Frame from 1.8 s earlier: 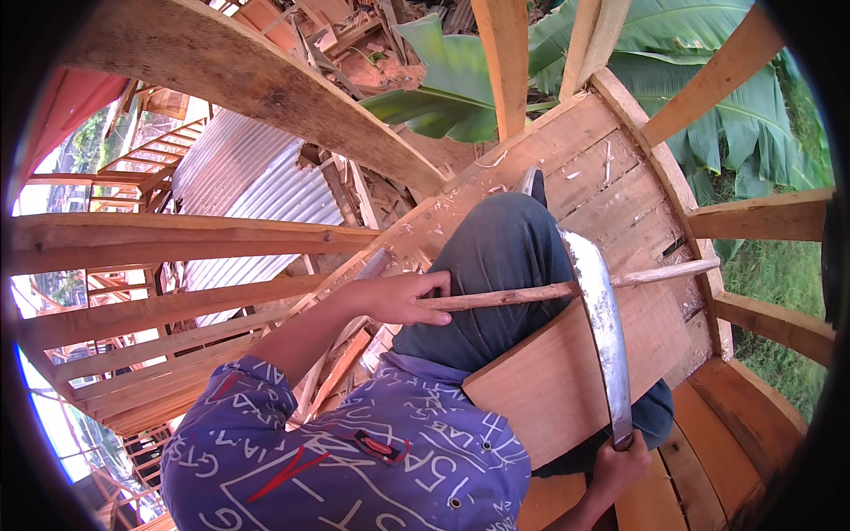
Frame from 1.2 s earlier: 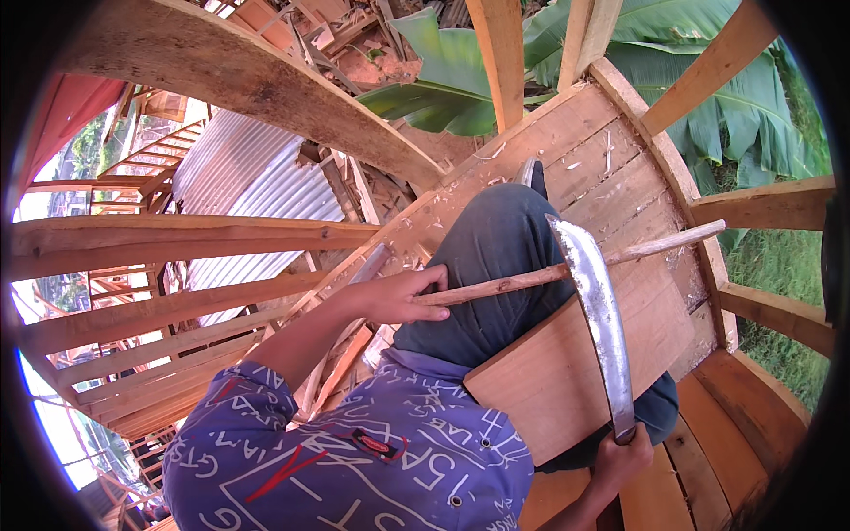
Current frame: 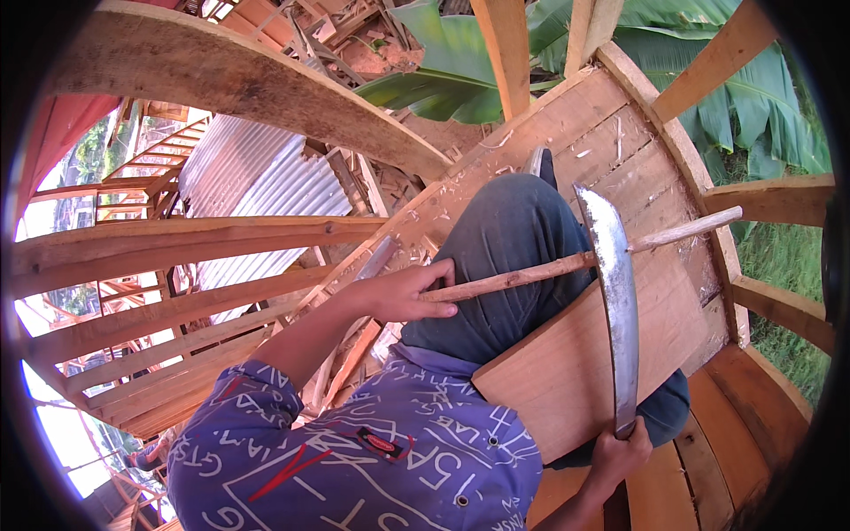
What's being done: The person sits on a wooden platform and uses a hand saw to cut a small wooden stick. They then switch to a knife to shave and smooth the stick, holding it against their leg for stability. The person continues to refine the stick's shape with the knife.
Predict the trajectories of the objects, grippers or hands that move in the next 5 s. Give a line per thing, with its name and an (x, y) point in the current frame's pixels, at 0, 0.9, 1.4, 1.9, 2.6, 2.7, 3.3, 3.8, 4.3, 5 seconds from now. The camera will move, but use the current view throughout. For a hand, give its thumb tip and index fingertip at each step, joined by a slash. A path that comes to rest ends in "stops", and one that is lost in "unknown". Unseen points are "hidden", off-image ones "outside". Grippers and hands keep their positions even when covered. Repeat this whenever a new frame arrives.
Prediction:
carved wooden stick: (564, 265) (564, 273) (563, 259) (565, 261) (565, 262) (567, 263) (553, 280) (510, 326) (489, 334) (489, 334)
long curved machete: (620, 312) (639, 329) (630, 307) (624, 311) (702, 322) (667, 319) (694, 306) (621, 300) (551, 365) (347, 338)
small dark-bladed knife: hidden hidden hidden hidden hidden hidden hidden (352, 385) (352, 385) (372, 384)
left hand: (454, 311)/(444, 291) (455, 311)/(444, 292) (456, 308)/(442, 293) (456, 308)/(443, 293) (457, 311)/(443, 292) (455, 311)/(442, 291) (468, 333)/(452, 291) (437, 355)/(414, 305) (357, 379)/(352, 381) (378, 402)/(375, 398)
right hand: (621, 425)/(625, 435) (648, 432)/(652, 440) (613, 426)/(623, 436) (614, 432)/(624, 431) (640, 432)/(648, 429) (637, 437)/(643, 437) (621, 422)/(629, 423) (583, 412)/(592, 414) (616, 411)/(610, 384) (414, 314)/(425, 302)

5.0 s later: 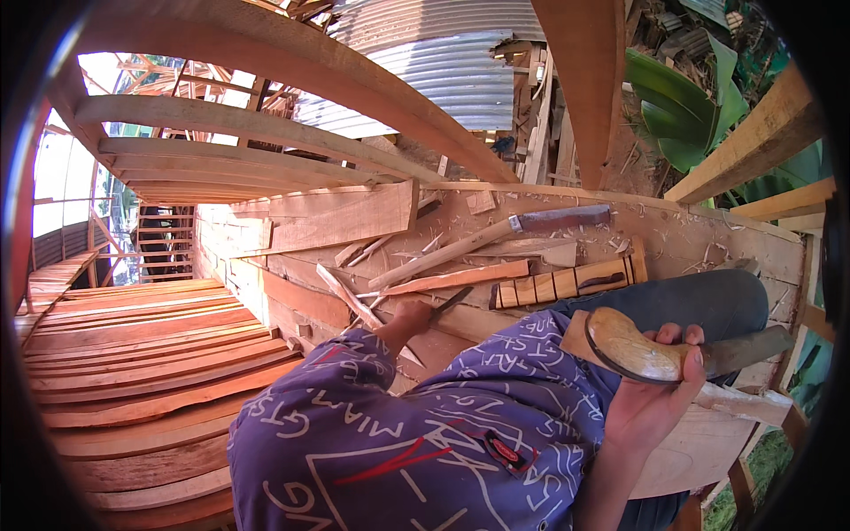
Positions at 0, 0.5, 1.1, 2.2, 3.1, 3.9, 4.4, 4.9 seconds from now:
long curved machete: (711, 356) (686, 319) (639, 280) (556, 243) (595, 239) stops
small dark-bladed knife: (444, 308) (461, 299) (531, 197) (460, 212) hidden hidden hidden (724, 515)
left hand: (427, 325)/(426, 318) (441, 325)/(443, 320) (509, 282)/(507, 263) (467, 250)/(454, 252) (719, 499)/(722, 490) unknown
right hand: (699, 348)/(691, 335) (647, 313)/(649, 300) (599, 279)/(594, 275) (638, 371)/(628, 344) (681, 486)/(713, 464) (688, 513)/(702, 502) (684, 508)/(697, 504) (685, 502)/(687, 502)

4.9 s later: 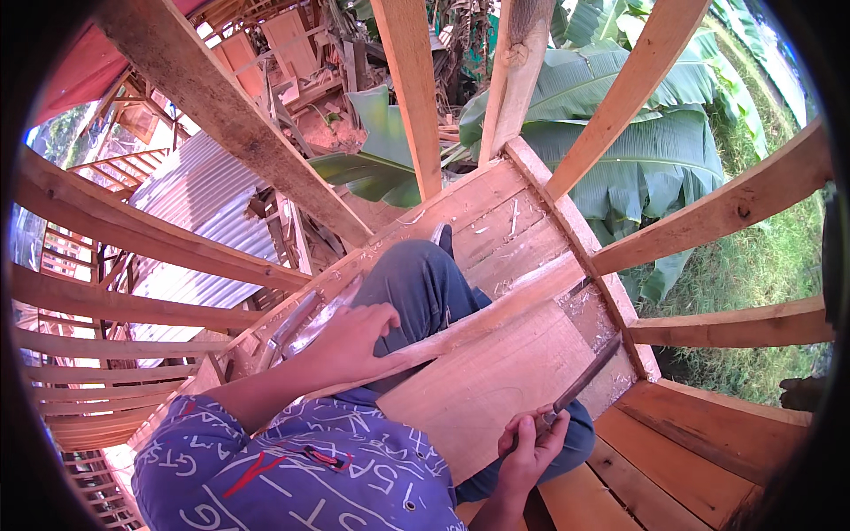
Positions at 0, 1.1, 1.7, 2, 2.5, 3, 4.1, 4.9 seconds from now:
carved wooden stick: (454, 337) (452, 388) (451, 386) (451, 383) (451, 383) (451, 382) (449, 363) (451, 365)
small dark-bladed knife: (579, 385) (493, 380) (485, 397) (570, 400) (563, 403) (520, 398) (584, 383) (507, 373)
left hand: (403, 366)/(394, 329) (340, 389)/(341, 374) (342, 380)/(343, 371) (340, 381)/(345, 372) (336, 376)/(341, 368) (336, 373)/(337, 364) (332, 360)/(332, 352) (331, 357)/(334, 348)
right hand: (529, 415)/(537, 412) (496, 409)/(506, 410) (494, 426)/(500, 431) (549, 428)/(548, 434) (541, 430)/(540, 439) (523, 427)/(522, 438) (564, 417)/(559, 429) (512, 405)/(513, 418)

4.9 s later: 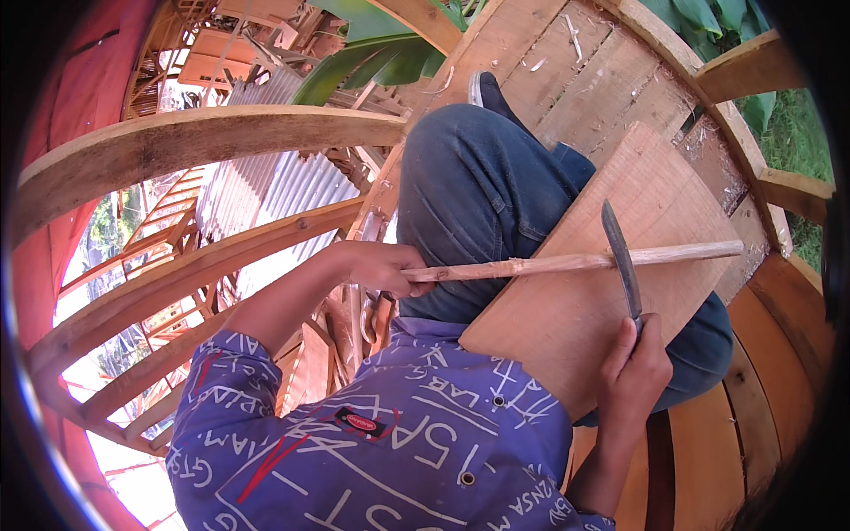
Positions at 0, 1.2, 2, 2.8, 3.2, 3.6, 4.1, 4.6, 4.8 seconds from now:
small dark-bladed knife: (627, 272) (699, 292) (658, 296) (729, 329) (732, 309) (682, 291) stops
right hand: (636, 324)/(637, 338) (687, 344)/(679, 360) (658, 339)/(659, 355) (704, 375)/(694, 391) (713, 349)/(705, 364) (680, 335)/(675, 355) (663, 336)/(664, 344) (666, 337)/(654, 351) (665, 337)/(655, 351)

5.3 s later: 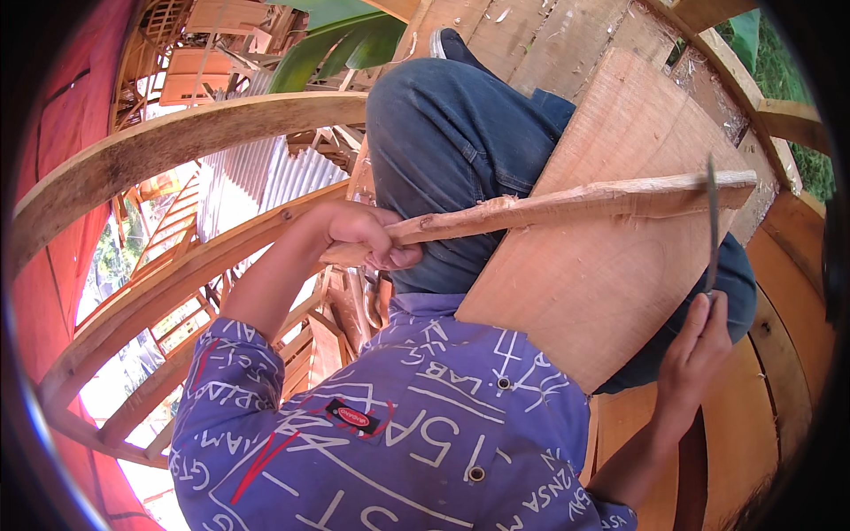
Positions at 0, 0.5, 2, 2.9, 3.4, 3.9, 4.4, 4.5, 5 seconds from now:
carved wooden stick: (545, 208) (544, 209) (553, 218) (565, 225) (569, 243) (576, 245) (581, 244) (582, 244) (580, 233)
small dark-bladed knife: (713, 239) (710, 229) (733, 233) (717, 221) (756, 249) (777, 277) (766, 282) (693, 265) (686, 240)
left hand: (376, 266)/(387, 258) (410, 272)/(396, 269) (402, 274)/(395, 273) (397, 275)/(391, 272) (412, 280)/(405, 273) (421, 279)/(410, 274) (426, 287)/(419, 278) (427, 285)/(419, 276) (434, 278)/(425, 271)
right hand: (699, 294)/(693, 306) (701, 291)/(695, 305) (721, 287)/(713, 312) (724, 278)/(714, 301) (731, 294)/(721, 318) (755, 314)/(737, 331) (739, 320)/(722, 342) (689, 317)/(678, 339) (694, 295)/(684, 312)

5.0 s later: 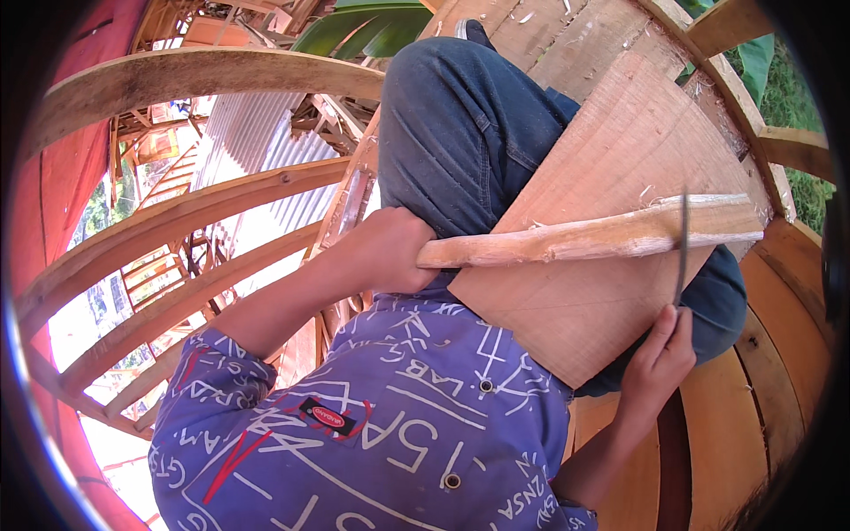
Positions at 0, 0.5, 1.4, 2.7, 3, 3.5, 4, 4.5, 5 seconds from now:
carved wooden stick: (578, 240) (569, 201) (575, 218) (640, 227) (679, 205) (763, 229) (758, 291) (760, 285) (768, 290)
small dark-bladed knife: (683, 259) (691, 289) (618, 230) (681, 242) (726, 234) (782, 280) (713, 298) (678, 302) (673, 304)
left hand: (425, 268)/(416, 259) (430, 277)/(435, 263) (463, 273)/(451, 257) (477, 309)/(484, 290) (481, 311)/(466, 291) (508, 316)/(497, 294) (546, 336)/(545, 311) (560, 354)/(567, 331) (556, 361)/(558, 338)
right hand: (686, 313)/(674, 331) (683, 315)/(659, 328) (622, 292)/(612, 314) (669, 291)/(678, 314) (701, 301)/(703, 328) (749, 342)/(742, 367) (716, 342)/(727, 371) (695, 348)/(713, 369) (698, 344)/(715, 370)

